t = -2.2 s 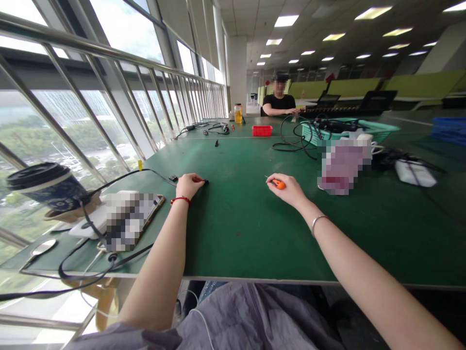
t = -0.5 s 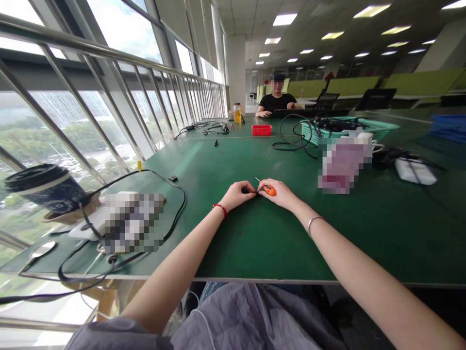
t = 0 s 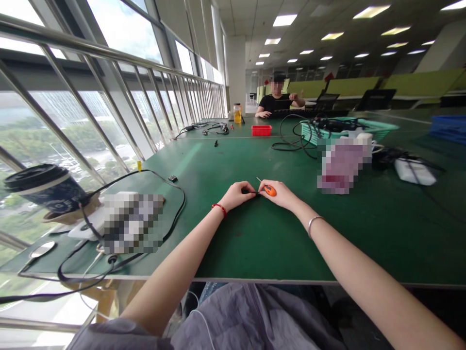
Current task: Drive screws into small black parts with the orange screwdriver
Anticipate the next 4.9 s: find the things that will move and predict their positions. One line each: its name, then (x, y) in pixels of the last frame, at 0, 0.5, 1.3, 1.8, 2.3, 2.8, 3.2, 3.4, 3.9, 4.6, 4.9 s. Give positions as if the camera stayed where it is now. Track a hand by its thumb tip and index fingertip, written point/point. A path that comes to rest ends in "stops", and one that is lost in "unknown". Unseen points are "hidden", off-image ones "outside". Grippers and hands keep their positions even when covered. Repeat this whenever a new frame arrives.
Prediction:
orange screwdriver: (269, 190) (281, 176) (273, 176) (273, 178) (274, 180) (274, 184) (272, 181) (273, 185) (272, 183) (274, 186) (271, 180)
right hand: (261, 194)/(260, 193) (272, 173)/(273, 172) (264, 175)/(271, 180) (265, 175)/(271, 181) (268, 175)/(272, 170) (266, 177)/(270, 175) (266, 180)/(269, 171) (263, 179)/(265, 179) (264, 180)/(266, 173) (262, 181)/(265, 176) (263, 182)/(267, 164)

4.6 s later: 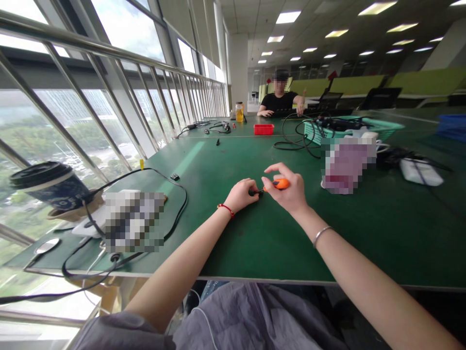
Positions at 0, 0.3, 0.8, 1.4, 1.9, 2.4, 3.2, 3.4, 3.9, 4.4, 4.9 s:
orange screwdriver: (277, 185) (274, 179) (276, 184) (278, 181) (277, 181) (275, 177) (284, 181) (285, 180) (285, 180) (287, 180) (280, 172)
right hand: (265, 180)/(268, 175) (266, 181)/(270, 163) (266, 180)/(270, 165) (268, 177)/(271, 171) (267, 178)/(268, 171) (268, 179)/(271, 166) (277, 174)/(285, 185) (280, 174)/(286, 184) (279, 174)/(285, 184) (280, 173)/(286, 184) (274, 176)/(281, 163)

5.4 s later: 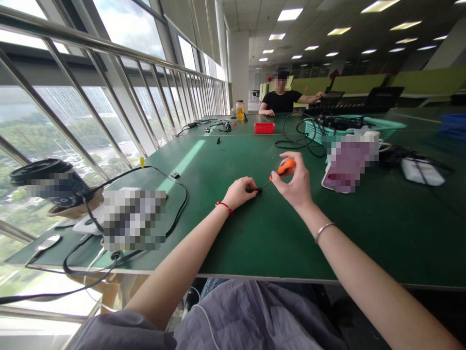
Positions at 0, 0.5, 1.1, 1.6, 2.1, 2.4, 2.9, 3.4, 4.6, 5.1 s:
right hand: (272, 174)/(280, 160) (273, 173)/(282, 156) (273, 170)/(278, 163) (272, 170)/(275, 167) (271, 170)/(276, 163) (275, 173)/(279, 157) (271, 175)/(276, 158) (270, 173)/(273, 166) (273, 172)/(276, 160) (273, 172)/(276, 159)

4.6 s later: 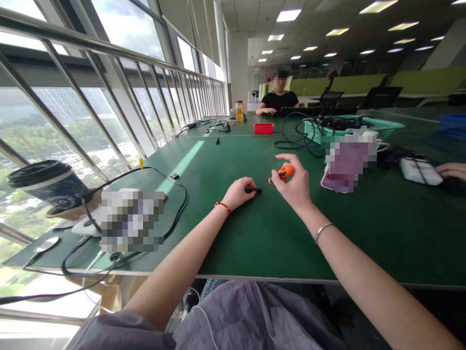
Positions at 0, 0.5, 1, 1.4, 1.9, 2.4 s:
right hand: (273, 173)/(275, 160) (272, 173)/(276, 159) (271, 172)/(273, 166) (272, 170)/(286, 150) (273, 172)/(281, 155) (275, 170)/(280, 159)

